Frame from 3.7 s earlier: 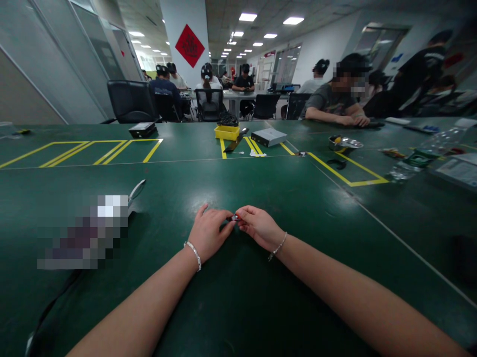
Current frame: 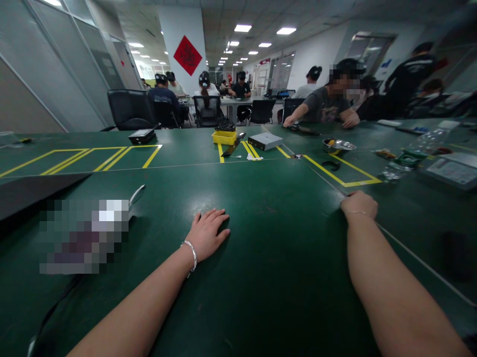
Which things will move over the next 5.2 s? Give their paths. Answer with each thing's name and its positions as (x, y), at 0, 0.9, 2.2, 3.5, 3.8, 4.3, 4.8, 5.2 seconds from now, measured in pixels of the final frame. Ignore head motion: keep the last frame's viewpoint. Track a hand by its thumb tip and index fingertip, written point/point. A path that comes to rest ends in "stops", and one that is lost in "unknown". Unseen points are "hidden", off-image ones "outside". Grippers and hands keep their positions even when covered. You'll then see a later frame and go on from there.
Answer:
small orange-red plastic cap: hidden (354, 203) hidden (264, 207) (237, 220) (239, 222) (237, 220) (236, 219)
left hand: (227, 230)/(230, 217) (230, 230)/(230, 227) (224, 228)/(225, 225) (228, 227)/(228, 224) stops

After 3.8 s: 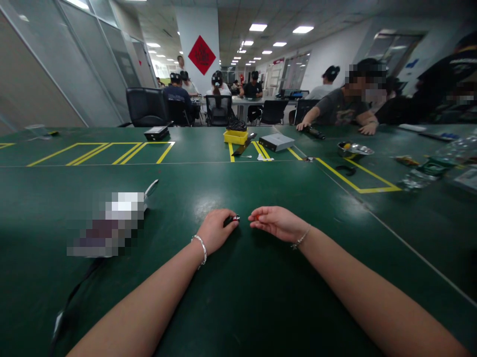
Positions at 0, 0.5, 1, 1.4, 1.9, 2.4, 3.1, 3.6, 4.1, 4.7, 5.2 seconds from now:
small black and silver connector: (234, 218) (235, 216) (237, 218) (238, 218) (240, 218) (235, 216) (239, 223) (321, 191) (338, 198) (364, 208) (358, 204)
small orange-red plastic cap: (251, 218) (253, 220) (251, 218) (250, 218) (247, 217) (242, 212) hidden hidden hidden (374, 213) (374, 213)
left hand: (237, 223)/(237, 220) (238, 222)/(238, 219) (238, 223)/(239, 219) (239, 224)/(240, 220) (240, 224)/(241, 221) (236, 220)/(236, 219) (241, 229)/(240, 225) (239, 225)/(240, 221) (239, 226)/(241, 221) (244, 235)/(244, 214) (242, 233)/(243, 217)
right hand: (258, 220)/(254, 214) (252, 218)/(248, 218) (251, 219)/(249, 217) (248, 218)/(248, 219) (244, 217)/(244, 218) (243, 222)/(236, 213) (241, 223)/(241, 222) (326, 192)/(321, 192) unknown

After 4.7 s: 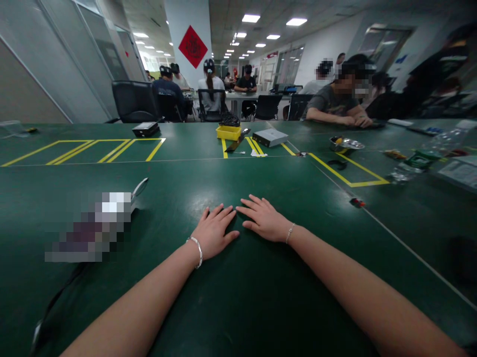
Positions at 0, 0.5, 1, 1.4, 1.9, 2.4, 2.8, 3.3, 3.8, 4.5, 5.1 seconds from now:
small black and silver connector: (355, 202) (349, 198) (303, 204) (250, 210) (234, 223) (231, 223) (232, 220) (228, 214) (231, 217) (227, 214) (225, 212)
small orange-red plastic cap: (362, 203) (362, 203) (362, 203) (362, 203) (362, 203) (320, 206) (287, 208) (246, 210) (244, 212) (233, 211) (230, 208)
left hand: (237, 232)/(237, 212) (235, 230)/(236, 214) (235, 230)/(236, 215) (235, 232)/(237, 217) (234, 228)/(234, 226) (232, 226)/(232, 221) (232, 223)/(232, 221) (229, 220)/(230, 216) (231, 221)/(233, 217) (228, 218)/(226, 218) (227, 216)/(224, 216)
right hand: (245, 221)/(239, 206) (349, 201)/(352, 200) (328, 190)/(325, 187) (251, 213)/(239, 203) (259, 209)/(250, 197) (343, 197)/(342, 201) (334, 197)/(329, 196) (248, 209)/(249, 208) (246, 216)/(244, 209) (237, 213)/(230, 209) (238, 211)/(229, 208)

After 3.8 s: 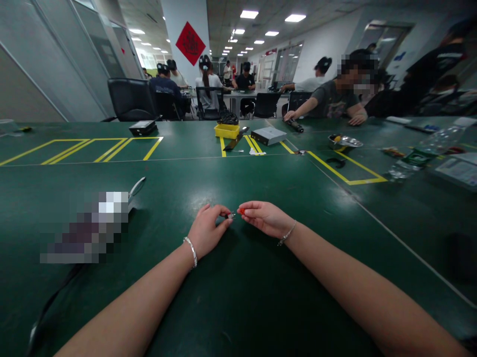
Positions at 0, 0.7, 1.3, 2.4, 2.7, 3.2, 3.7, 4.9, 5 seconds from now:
small black and silver connector: (229, 216) (225, 213) (222, 211) (230, 219) (266, 214) (318, 208) (363, 202) hidden hidden
small orange-red plastic cap: (241, 211) (231, 210) (227, 208) (231, 215) (261, 210) (305, 203) (341, 197) stops
left hand: (230, 220)/(231, 216) (227, 217)/(224, 217) (225, 215)/(222, 215) (232, 225)/(227, 221) (226, 220)/(226, 215) (227, 223)/(227, 216) (228, 223)/(228, 206) (231, 226)/(231, 211) (231, 226)/(231, 211)
right hand: (244, 215)/(242, 208) (235, 212)/(228, 208) (236, 210)/(227, 207) (232, 218)/(230, 212) (298, 180)/(294, 177) (358, 203)/(355, 197) (303, 181)/(301, 172) (346, 196)/(348, 198) (340, 193)/(343, 196)

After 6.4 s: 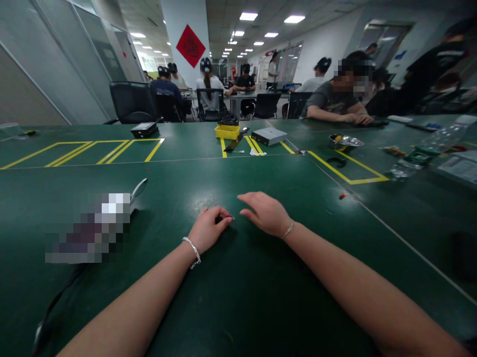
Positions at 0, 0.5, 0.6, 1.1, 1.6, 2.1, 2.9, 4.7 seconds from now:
small black and silver connector: (227, 219) (227, 213) (226, 214) (228, 215) (230, 215) (231, 216) (227, 211) (348, 198)
small orange-red plastic cap: (342, 196) (316, 191) (312, 190) (296, 187) (238, 217) (236, 213) (230, 207) hidden

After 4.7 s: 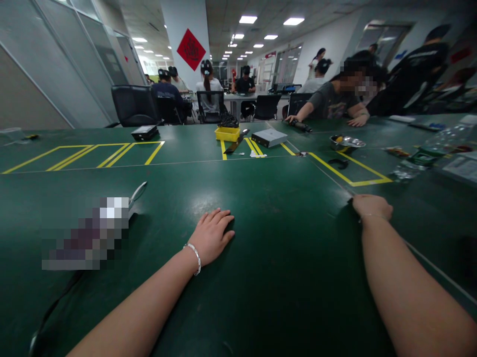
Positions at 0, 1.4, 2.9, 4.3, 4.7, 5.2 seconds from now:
small black and silver connector: (350, 200) hidden (229, 228) (228, 222) stops
right hand: (355, 197)/(352, 198) (349, 198)/(344, 194) (335, 196)/(337, 198) (237, 222)/(234, 217) (235, 220)/(229, 216) (234, 218)/(232, 216)

